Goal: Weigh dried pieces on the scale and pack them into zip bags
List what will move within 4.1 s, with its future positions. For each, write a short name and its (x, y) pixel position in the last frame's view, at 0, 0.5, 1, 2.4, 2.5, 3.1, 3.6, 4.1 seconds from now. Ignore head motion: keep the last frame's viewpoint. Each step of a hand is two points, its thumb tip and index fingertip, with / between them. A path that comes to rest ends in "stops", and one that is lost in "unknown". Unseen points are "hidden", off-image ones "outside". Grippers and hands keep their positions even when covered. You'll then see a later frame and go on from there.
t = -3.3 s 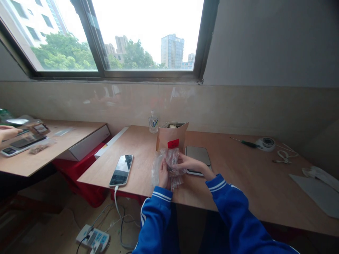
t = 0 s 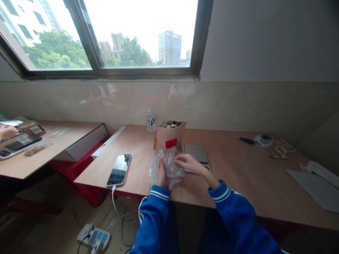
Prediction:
clear plastic zip bag: (167, 167) (167, 167) (167, 168) (167, 166) (168, 166) (168, 167) (168, 167) (175, 169)
small dried peel fragment: (175, 157) (179, 122) (181, 122) hidden hidden hidden hidden hidden
right hand: (175, 161)/(175, 164) (181, 120)/(177, 122) (183, 119)/(180, 122) (178, 124)/(173, 125) (178, 123)/(173, 124) (173, 120)/(171, 121) (179, 142)/(179, 140) (193, 151)/(188, 152)

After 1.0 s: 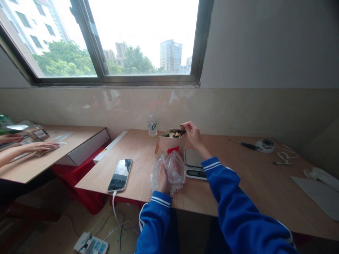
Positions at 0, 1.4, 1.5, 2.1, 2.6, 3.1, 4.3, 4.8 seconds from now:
clear plastic zip bag: (169, 173) (169, 171) (169, 171) (170, 172) (170, 172) (178, 175) (165, 176) (160, 177)
right hand: (185, 124)/(182, 127) (179, 129)/(175, 130) (179, 128)/(175, 129) (174, 125)/(173, 126) (181, 147)/(180, 145) (195, 156)/(190, 157) (211, 180)/(204, 172) (223, 171)/(217, 162)

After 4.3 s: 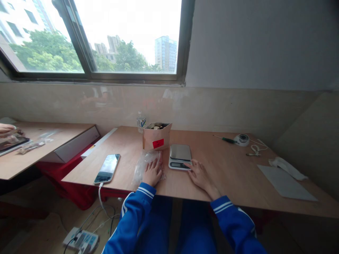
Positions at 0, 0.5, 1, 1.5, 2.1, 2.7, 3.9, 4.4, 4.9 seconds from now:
kraft paper pouch with red label: (157, 137) (157, 137) (157, 137) (157, 137) (157, 137) (160, 139) (160, 145) (156, 140) (160, 145)
left hand: (160, 170)/(161, 162) (156, 171)/(158, 162) (152, 164)/(157, 156) (154, 122)/(158, 122) (161, 129)/(167, 127) (166, 130)/(166, 129) (179, 148)/(182, 149) (172, 145)/(180, 143) (153, 142)/(154, 137)
right hand: (190, 170)/(184, 164) (201, 162)/(197, 155) (218, 160)/(217, 157) (219, 159)/(217, 157) (219, 160)/(218, 157) (219, 160)/(217, 157) (219, 159)/(217, 157) (218, 159)/(217, 157) (215, 160)/(210, 159)

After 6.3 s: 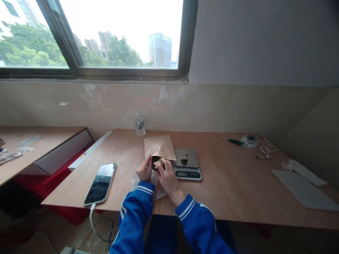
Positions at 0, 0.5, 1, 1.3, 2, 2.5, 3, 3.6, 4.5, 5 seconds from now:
pale curled dried peel: (157, 164) (193, 155) (189, 151) stops
dark dried peel with tan inside: hidden (196, 163) (209, 164) (211, 170) (196, 155) (188, 155) stops
left hand: (151, 160)/(151, 154) (152, 160)/(153, 155) (152, 160)/(153, 155) (153, 160)/(154, 156) (154, 160)/(154, 156) (151, 159)/(152, 155) (146, 154)/(149, 150) (153, 163)/(153, 155) (152, 163)/(149, 158) (158, 160)/(152, 160)
right hand: (160, 169)/(154, 163) (192, 161)/(193, 154) (205, 164)/(209, 153) (211, 172)/(209, 164) (197, 157)/(200, 153) (218, 173)/(213, 173) (217, 178)/(215, 181) (217, 177)/(212, 180) stops

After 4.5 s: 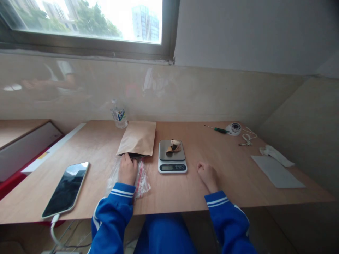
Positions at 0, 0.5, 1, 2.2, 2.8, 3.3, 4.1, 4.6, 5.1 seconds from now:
dark curled dried peel: hidden hidden (133, 160) (167, 146) stops
reddish-brown dried peel: hidden hidden hidden hidden hidden hidden (143, 159) (167, 157) (170, 151)
left hand: (134, 159)/(131, 153) (141, 155)/(134, 156) (136, 159)/(133, 159) (167, 149)/(166, 139) (135, 156)/(134, 152) (141, 153)/(137, 154) (146, 160)/(147, 160) (160, 163)/(162, 164) (166, 159)/(173, 155)

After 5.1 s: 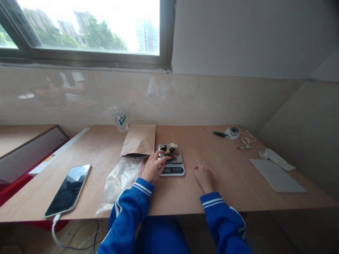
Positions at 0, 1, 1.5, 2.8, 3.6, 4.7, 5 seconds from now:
dark dried peel with tan inside: (173, 150) (173, 150) (173, 150) (193, 145) (202, 161) stops
left hand: (163, 162)/(170, 158) (142, 157)/(143, 157) (142, 157)/(142, 154) (142, 157)/(141, 156) (140, 156)/(137, 155) (160, 151)/(161, 151) (162, 143)/(163, 141)
right hand: (198, 169)/(194, 171) (198, 170)/(194, 172) (198, 170)/(194, 172) (192, 149)/(195, 143) (200, 162)/(203, 156) stops

